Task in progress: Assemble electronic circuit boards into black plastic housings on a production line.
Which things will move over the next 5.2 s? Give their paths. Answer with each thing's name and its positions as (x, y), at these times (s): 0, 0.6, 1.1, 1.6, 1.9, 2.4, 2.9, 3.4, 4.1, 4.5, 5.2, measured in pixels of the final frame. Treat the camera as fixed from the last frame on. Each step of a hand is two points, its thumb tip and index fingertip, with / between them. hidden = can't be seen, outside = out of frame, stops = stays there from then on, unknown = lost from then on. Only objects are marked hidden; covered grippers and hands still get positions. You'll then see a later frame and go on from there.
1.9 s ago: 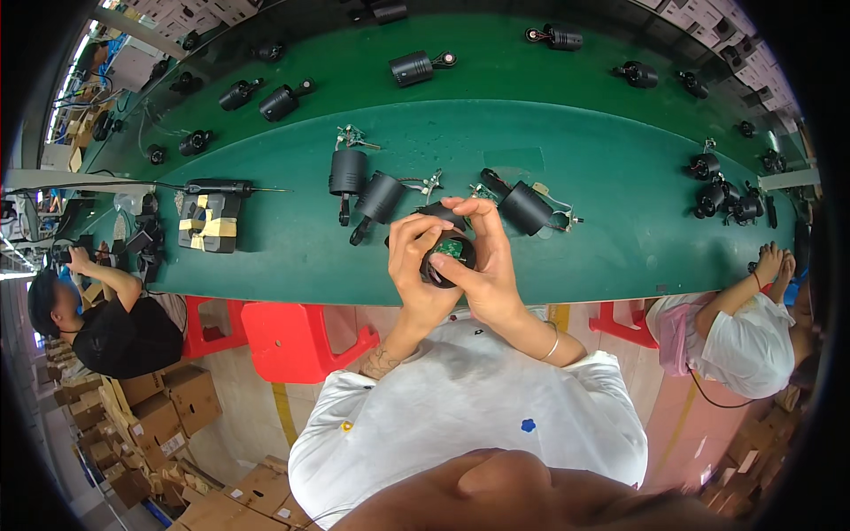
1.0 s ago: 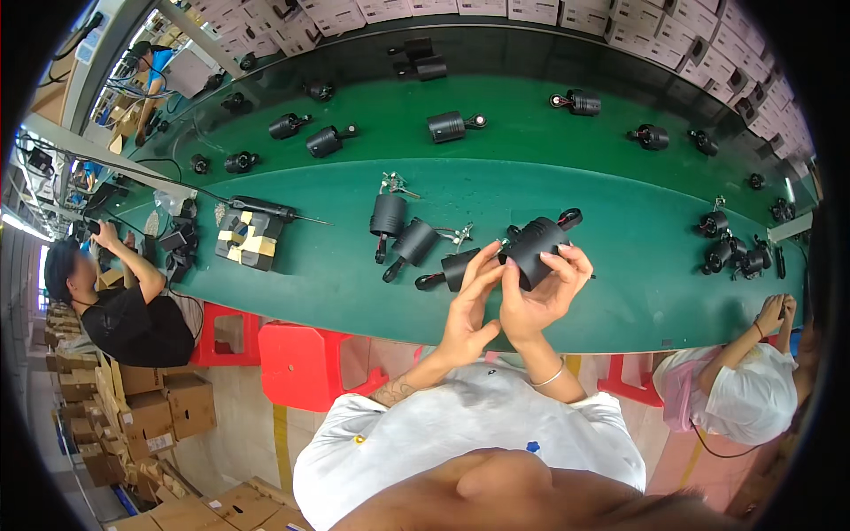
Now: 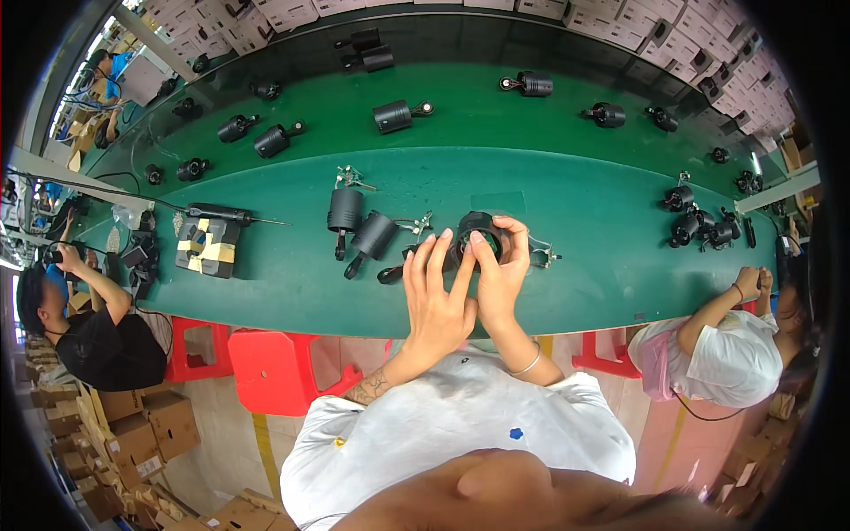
black cylindrical housing with circuit board: (479, 239) (514, 116) (500, 122) stops
black cylindrical housing with circuit board: (515, 246) (515, 246) (515, 246) (505, 283) (458, 292) (442, 330) (449, 327) (452, 351) (458, 328) (452, 311) (456, 304)
left hand: (468, 294)/(472, 246) (472, 306)/(469, 265) (465, 309)/(468, 278) (482, 308)/(487, 251) (460, 337)/(476, 267) (438, 374)/(462, 306) (437, 365)/(469, 296) (450, 389)/(485, 317) (438, 369)/(486, 278) (459, 349)/(474, 279) (474, 337)/(468, 282)
right hand: (471, 240)/(493, 219) (500, 119)/(516, 96) (499, 197)/(510, 163) (515, 293)/(492, 259) (510, 290)/(492, 279) (494, 272)/(485, 256) (499, 269)/(500, 272) (478, 282)/(500, 291) (502, 283)/(509, 274) (487, 298)/(493, 288) (491, 278)/(484, 279)

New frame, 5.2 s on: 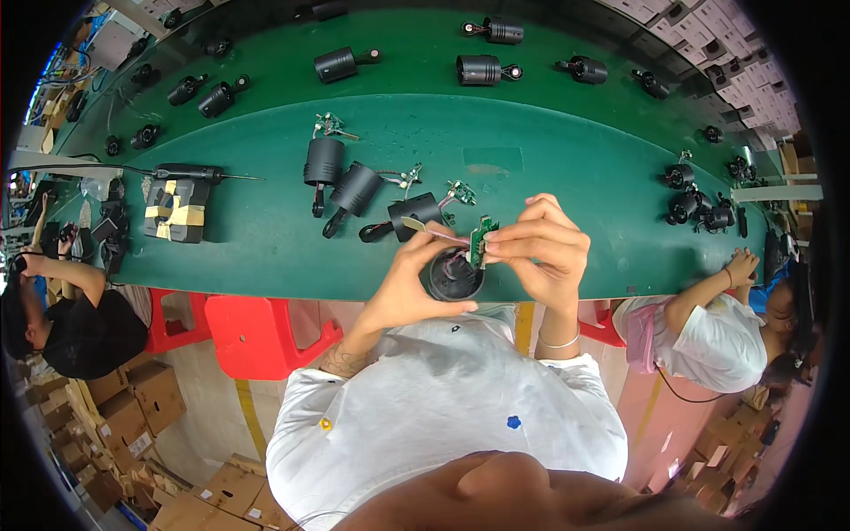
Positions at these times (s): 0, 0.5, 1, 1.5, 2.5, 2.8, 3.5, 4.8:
black cylindrical housing with circuit board: (453, 275) (455, 261) (457, 264) (456, 257) (462, 259) (468, 261) (459, 245) (465, 251)
left hand: (468, 307)/(464, 248) (478, 267)/(461, 231) (470, 258)/(460, 234) (462, 255)/(456, 228) (470, 262)/(452, 198) (480, 266)/(454, 198) (469, 261)/(444, 214) (450, 243)/(428, 227)
right hand: (494, 248)/(488, 251) (477, 273)/(466, 273) (466, 277)/(453, 273) (462, 266)/(457, 258) (452, 272)/(448, 232) (452, 281)/(450, 231) (456, 251)/(462, 238) (434, 256)/(449, 229)

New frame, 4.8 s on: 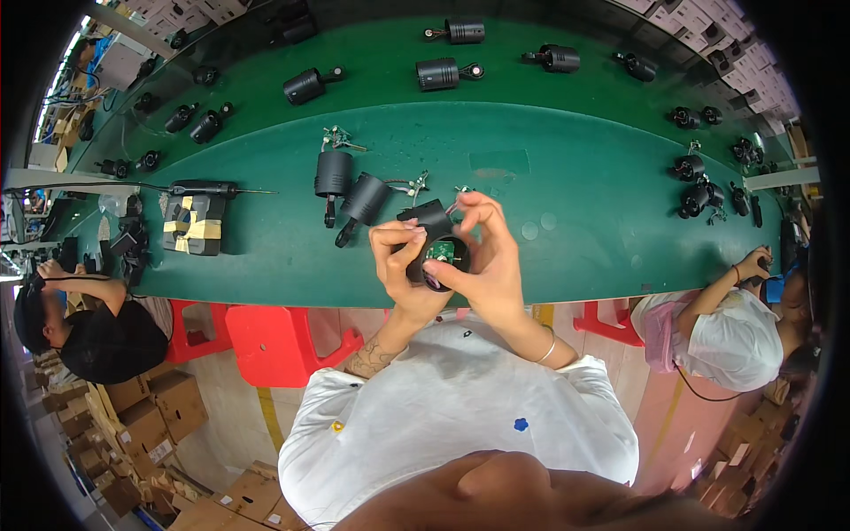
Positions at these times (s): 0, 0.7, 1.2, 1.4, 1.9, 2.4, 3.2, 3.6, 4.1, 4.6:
black cylindrical housing with circuit board: (442, 260) (437, 258) (438, 255) (438, 254) (592, 93) stops
black cylindrical housing with circuit board: (425, 218) (425, 218) (425, 218) (425, 218) (425, 218) (427, 224) (433, 257) (445, 263) (455, 290) (455, 295)
left hand: (452, 249)/(427, 235) (450, 249)/(424, 233) (455, 252)/(424, 232) (458, 252)/(425, 230) (467, 258)/(440, 229) (432, 236)/(421, 206) (458, 280)/(431, 227) (457, 293)/(446, 239) (462, 330)/(464, 257) (460, 328)/(454, 249)
right hand: (434, 263)/(447, 235) (425, 275)/(441, 219) (434, 276)/(440, 215) (437, 275)/(443, 215) (576, 99)/(586, 82) (541, 113)/(549, 88) (501, 238)/(504, 215) (510, 233)/(527, 243) (451, 227)/(448, 245) (474, 236)/(467, 230)

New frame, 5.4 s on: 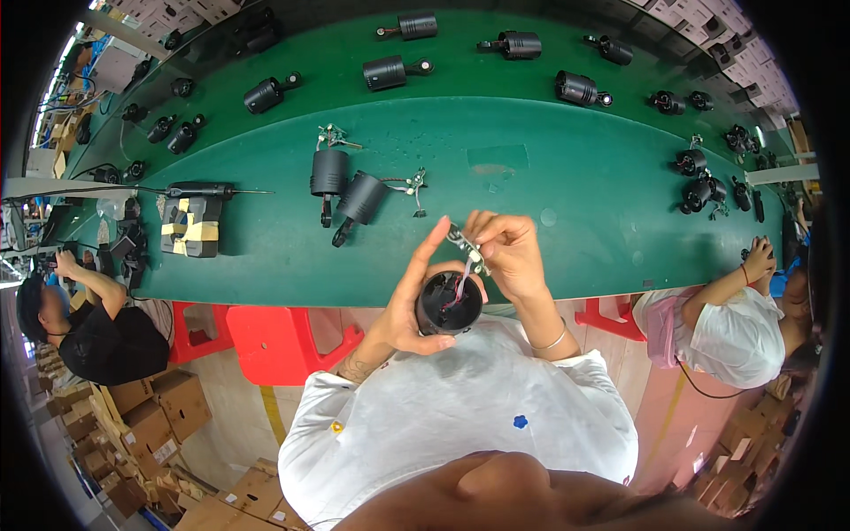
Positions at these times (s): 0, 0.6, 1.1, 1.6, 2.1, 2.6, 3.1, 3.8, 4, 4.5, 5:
black cylindrical housing with circuit board: (449, 303) (457, 285) (446, 285) (439, 284) (440, 275) (435, 274) (433, 273) (430, 277) (428, 282) (423, 297) (424, 287)
left hand: (457, 338)/(447, 223) (482, 298)/(470, 228) (473, 295)/(447, 220) (468, 294)/(433, 213) (458, 292)/(432, 195) (459, 286)/(428, 200) (460, 293)/(428, 204) (450, 303)/(437, 206) (443, 307)/(447, 217) (445, 313)/(446, 238) (456, 288)/(420, 224)
right hand: (475, 253)/(479, 243) (471, 267)/(468, 265) (475, 285)/(461, 283) (457, 292)/(446, 297) (454, 284)/(442, 284) (442, 284)/(442, 280) (439, 283)/(443, 273) (435, 282)/(436, 278) (435, 286)/(436, 282) (431, 297)/(431, 279) (425, 304)/(410, 256)

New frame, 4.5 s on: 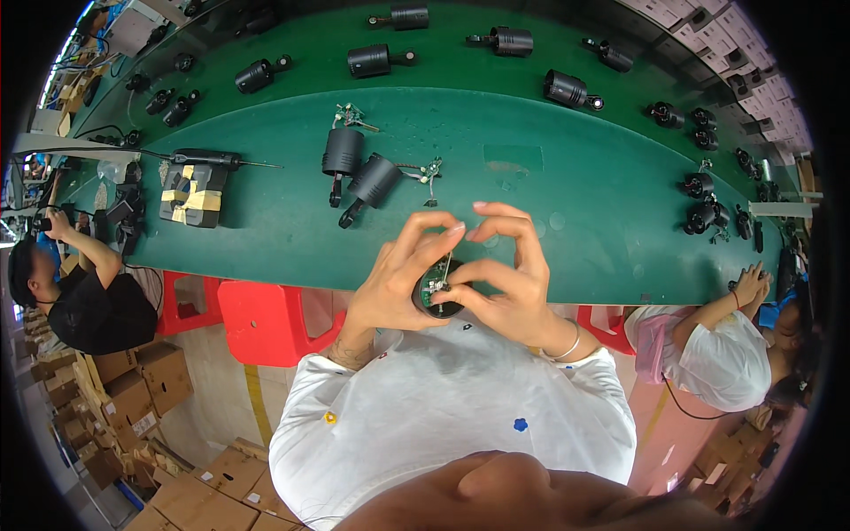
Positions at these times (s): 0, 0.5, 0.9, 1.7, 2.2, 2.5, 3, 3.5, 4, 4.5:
black cylindrical housing with circuit board: (440, 288) (442, 278) (444, 277) (449, 257) (445, 269) (449, 270) (455, 266) (452, 263) (453, 266) (457, 254)
left hand: (453, 305)/(467, 231) (468, 282)/(447, 215) (463, 275)/(447, 213) (472, 279)/(440, 196) (477, 280)/(449, 231) (482, 278)/(451, 241) (481, 270)/(453, 236) (470, 254)/(450, 235) (474, 262)/(460, 236) (461, 273)/(459, 227)
right hand: (445, 289)/(447, 271) (437, 295)/(426, 246) (437, 292)/(427, 245) (461, 262)/(466, 236) (444, 268)/(454, 254) (450, 278)/(456, 269) (446, 276)/(450, 271) (438, 271)/(454, 228) (440, 278)/(459, 211) (441, 262)/(463, 202)

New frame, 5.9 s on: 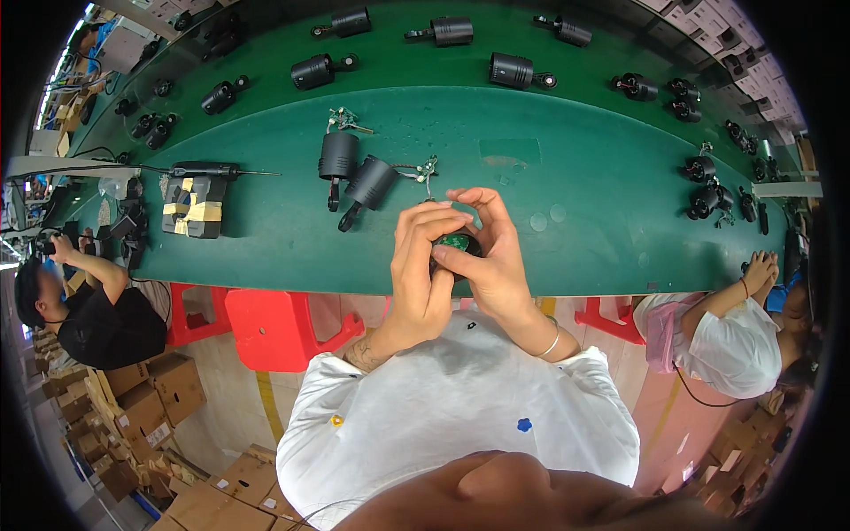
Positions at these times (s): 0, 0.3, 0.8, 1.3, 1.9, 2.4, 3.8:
black cylindrical housing with circuit board: (454, 248) (460, 238) (450, 231) (594, 84) (577, 82) stops
black cylindrical housing with circuit board: (687, 110) (687, 110) (687, 110) (687, 110) (687, 110) (755, 128) (339, 503)
left hand: (450, 267)/(464, 222) (459, 263)/(463, 202) (449, 264)/(437, 187) (425, 229)/(402, 197) (423, 228)/(405, 203) (422, 223)/(405, 200) (509, 224)/(491, 182)
right hand: (437, 256)/(458, 198) (444, 247)/(457, 195) (450, 234)/(459, 197) (580, 81)/(607, 68) (645, 79)/(665, 96) (667, 81)/(683, 77) (565, 210)/(532, 178)

